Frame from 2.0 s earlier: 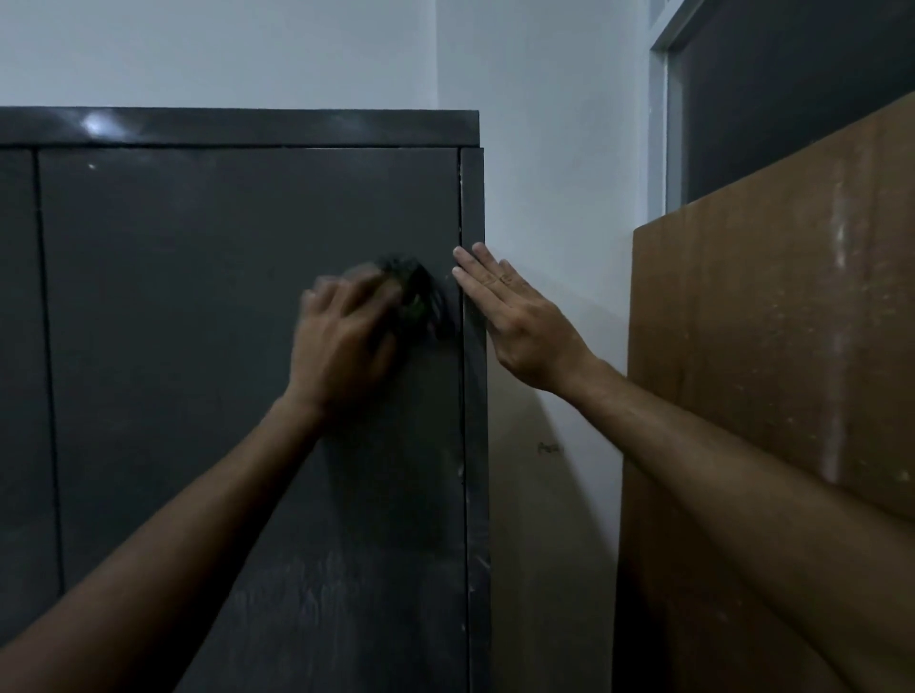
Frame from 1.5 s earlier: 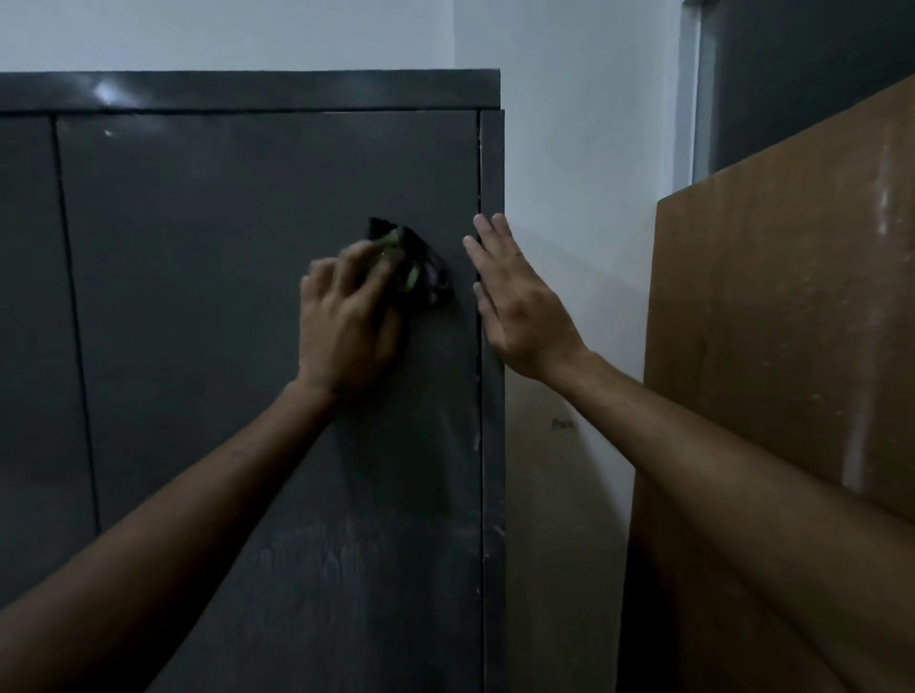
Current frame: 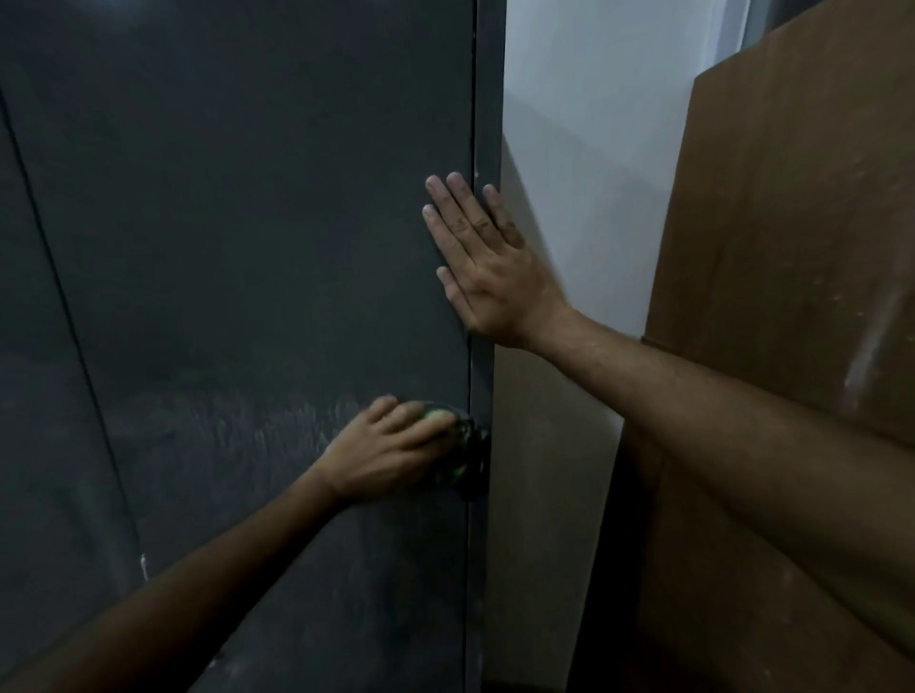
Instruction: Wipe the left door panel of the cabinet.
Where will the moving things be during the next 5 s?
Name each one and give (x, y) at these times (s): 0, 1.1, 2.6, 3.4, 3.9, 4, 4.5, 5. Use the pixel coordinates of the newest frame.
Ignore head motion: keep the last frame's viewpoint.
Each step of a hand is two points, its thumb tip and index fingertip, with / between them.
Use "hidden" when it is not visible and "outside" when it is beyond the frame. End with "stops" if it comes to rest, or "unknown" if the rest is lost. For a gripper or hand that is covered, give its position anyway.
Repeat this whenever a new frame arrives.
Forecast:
gray and green cleaning cloth: (450, 446) (364, 428) (277, 446) (251, 418) (275, 443) (272, 444) (284, 467) (282, 457)
left hand: (431, 450)/(454, 424) (359, 455)/(380, 419) (257, 452)/(291, 433) (241, 427)/(255, 403) (255, 423)/(302, 409) (254, 420)/(304, 412) (238, 433)/(279, 421) (259, 451)/(262, 394)
right hand: (448, 261)/(438, 196) (429, 274)/(440, 205) (414, 281)/(438, 211) (409, 288)/(434, 221) (308, 383)/(293, 418) (293, 408)/(292, 425) (310, 439)/(316, 430) (280, 483)/(313, 464)

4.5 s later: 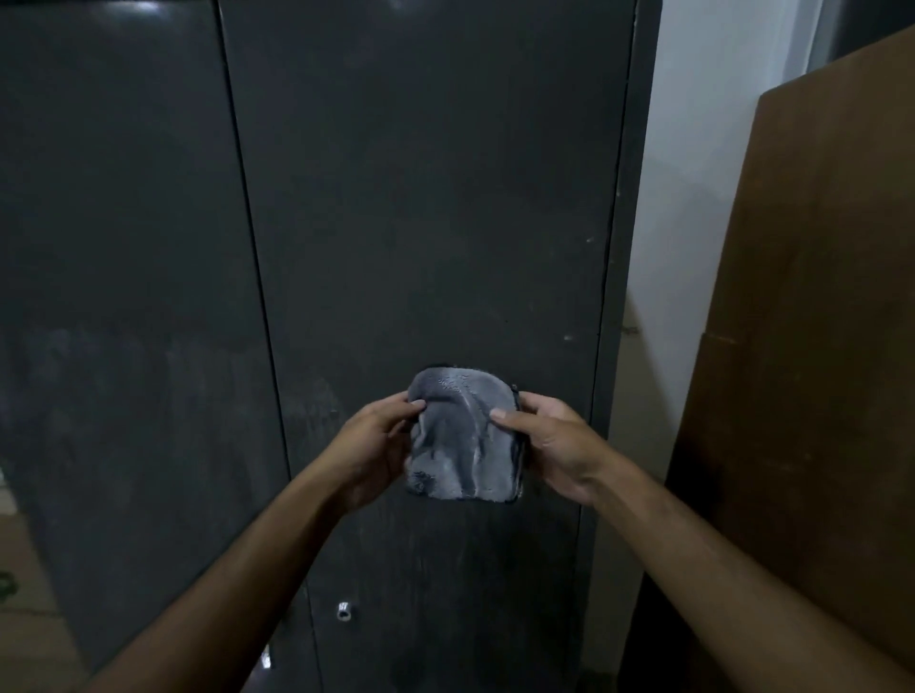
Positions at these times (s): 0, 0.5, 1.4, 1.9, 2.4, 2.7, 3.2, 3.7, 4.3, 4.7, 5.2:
gray and green cleaning cloth: (463, 434) (464, 426) (484, 437) (418, 323) (460, 347) (434, 270) (483, 317) (425, 362) (248, 368) (201, 389) (154, 375)
left hand: (428, 406)/(452, 398) (446, 420)/(437, 376) (480, 429)/(469, 436) (426, 351)/(419, 329) (480, 398)/(486, 360) (475, 318)/(465, 282) (507, 369)/(513, 329) (442, 407)/(453, 370) (268, 412)/(272, 368) (208, 432)/(223, 391) (168, 420)/(176, 378)
right hand: (490, 411)/(481, 405) (478, 443)/(482, 433) (502, 434)/(504, 415) (544, 287)/(557, 289) (550, 281)/(554, 238) (558, 274)/(560, 233) (561, 270)/(561, 231) (548, 273)/(558, 231) (353, 281)/(351, 246) (350, 280)/(353, 244) (236, 290)/(234, 255)

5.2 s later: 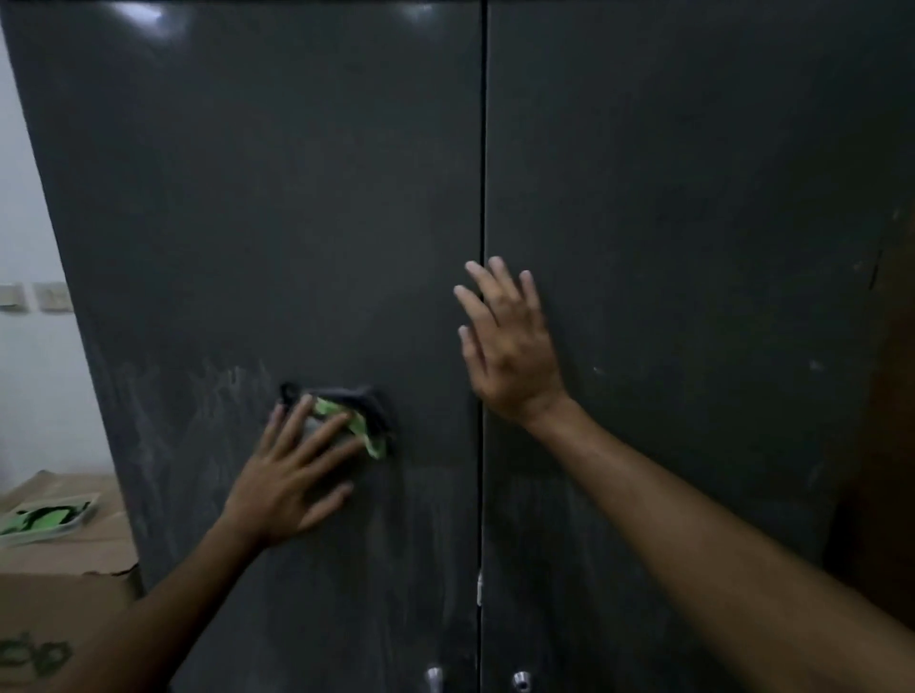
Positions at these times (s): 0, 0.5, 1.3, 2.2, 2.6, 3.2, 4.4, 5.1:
gray and green cleaning cloth: (337, 419) (294, 415) (262, 369) (193, 349) (179, 338) (207, 394) (196, 458) (313, 537)
left hand: (356, 470)/(361, 421) (306, 468)/(316, 416) (284, 437)/(292, 380) (228, 422)/(225, 361) (220, 405)/(209, 349) (245, 456)/(233, 401) (212, 485)/(211, 447) (319, 567)/(334, 529)
right hand: (469, 323)/(467, 283) (449, 323)/(448, 286) (416, 314)/(427, 281) (344, 327)/(356, 282) (343, 328)/(359, 283) (326, 346)/(355, 297) (350, 465)/(351, 428) (420, 515)/(404, 479)

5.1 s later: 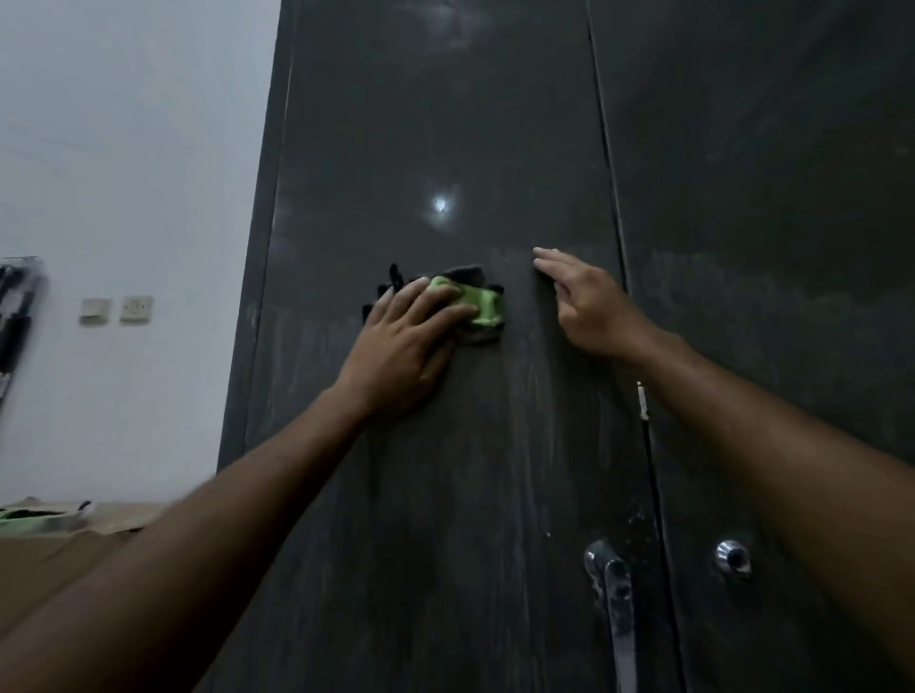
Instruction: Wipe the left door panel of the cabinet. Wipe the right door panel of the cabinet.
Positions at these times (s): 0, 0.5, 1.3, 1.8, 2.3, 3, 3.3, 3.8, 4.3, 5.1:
gray and green cleaning cloth: (449, 304) (470, 279) (552, 310) (630, 278) (719, 245) (792, 329) (760, 331) (876, 303) outside (727, 142)
left hand: (453, 343)/(468, 312) (492, 298)/(483, 247) (447, 316)/(426, 265) (536, 355)/(524, 303) (567, 371)/(534, 303) (653, 385)/(626, 315) (660, 387)/(627, 316) (692, 318)/(656, 246) (703, 294)/(670, 226) (610, 277)/(579, 238)
right hand: (563, 290)/(540, 263) (492, 289)/(481, 253) (585, 333)/(564, 306) (671, 306)/(653, 272) (739, 277)/(729, 245) (837, 361)/(810, 324) (803, 366)/(776, 332) (909, 331)/(890, 302) outside (743, 166)/(731, 140)

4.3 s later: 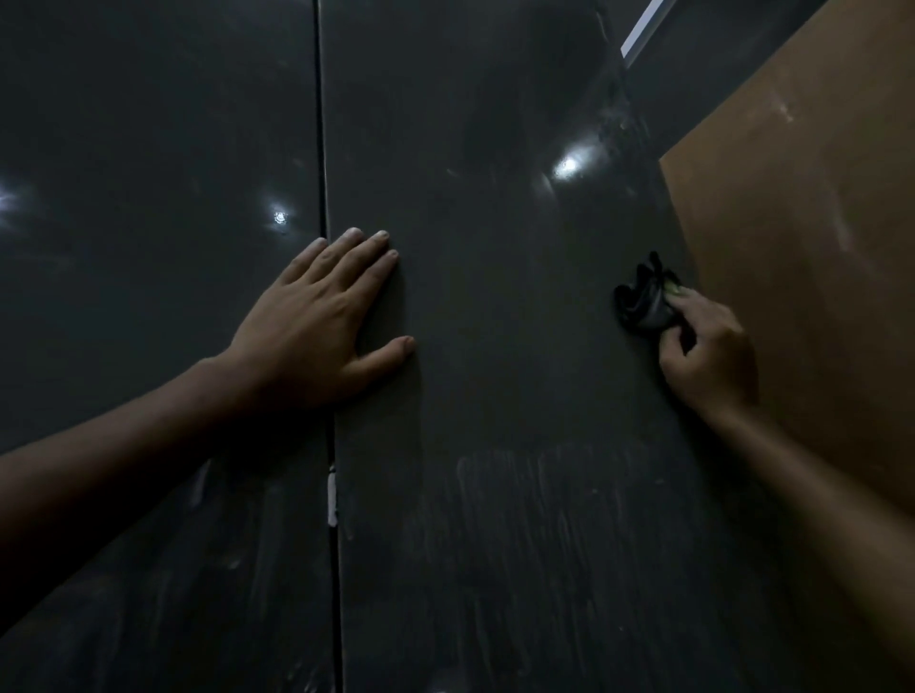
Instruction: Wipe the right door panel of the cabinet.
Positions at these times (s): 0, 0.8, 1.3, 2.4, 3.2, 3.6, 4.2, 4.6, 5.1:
gray and green cleaning cloth: (650, 299) (461, 154) (408, 334) (601, 369) (709, 374) (715, 405) (691, 563) (613, 568) (590, 617)
left hand: (414, 339)/(391, 247) (288, 313)/(266, 255) (254, 382)/(232, 336) (402, 537)/(393, 431) (489, 551)/(479, 443) (487, 554)/(478, 444) (496, 568)/(479, 446) (492, 565)/(482, 452) (360, 653)/(381, 540)
right hand: (675, 332)/(665, 302) (477, 182)/(469, 153) (440, 359)/(424, 327) (620, 416)/(609, 385) (729, 414)/(725, 380) (734, 447)/(729, 415) (690, 601)/(704, 577) (638, 595)/(641, 575) (601, 648)/(613, 624)

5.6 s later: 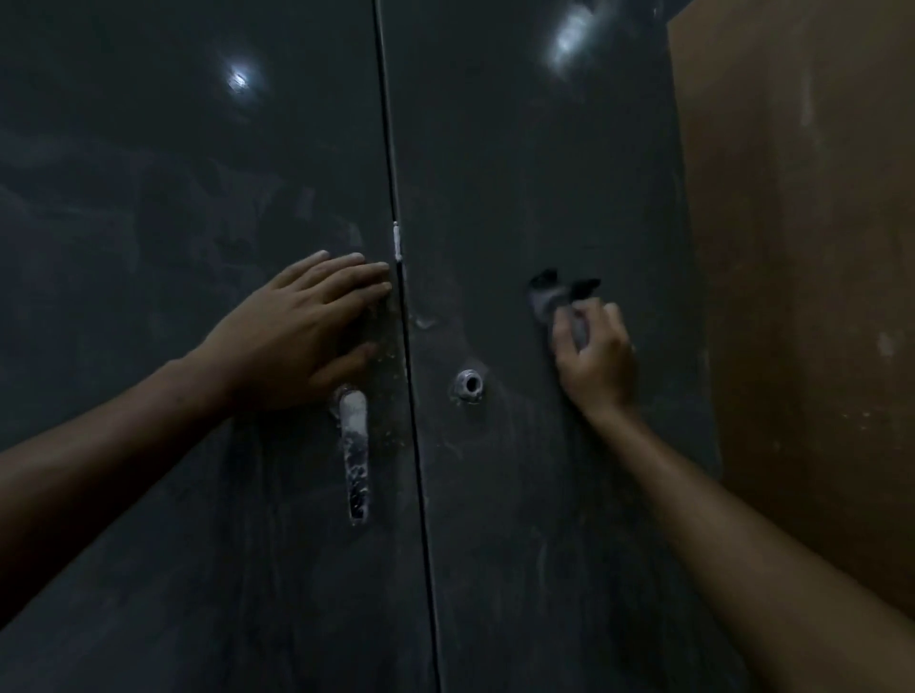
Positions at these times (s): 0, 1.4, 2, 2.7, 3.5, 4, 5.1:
gray and green cleaning cloth: (562, 304) (376, 249) (348, 340) (192, 189) (243, 132) (161, 106) outside
left hand: (377, 344)/(386, 282) (328, 366)/(293, 260) (263, 363)/(242, 266) (52, 343)/(11, 256) (31, 353)/outside outside outside
right hand: (563, 309)/(572, 316) (383, 264)/(392, 251) (368, 350)/(377, 339) (208, 213)/(235, 211) (237, 136)/(269, 142) (151, 121)/(191, 125) outside

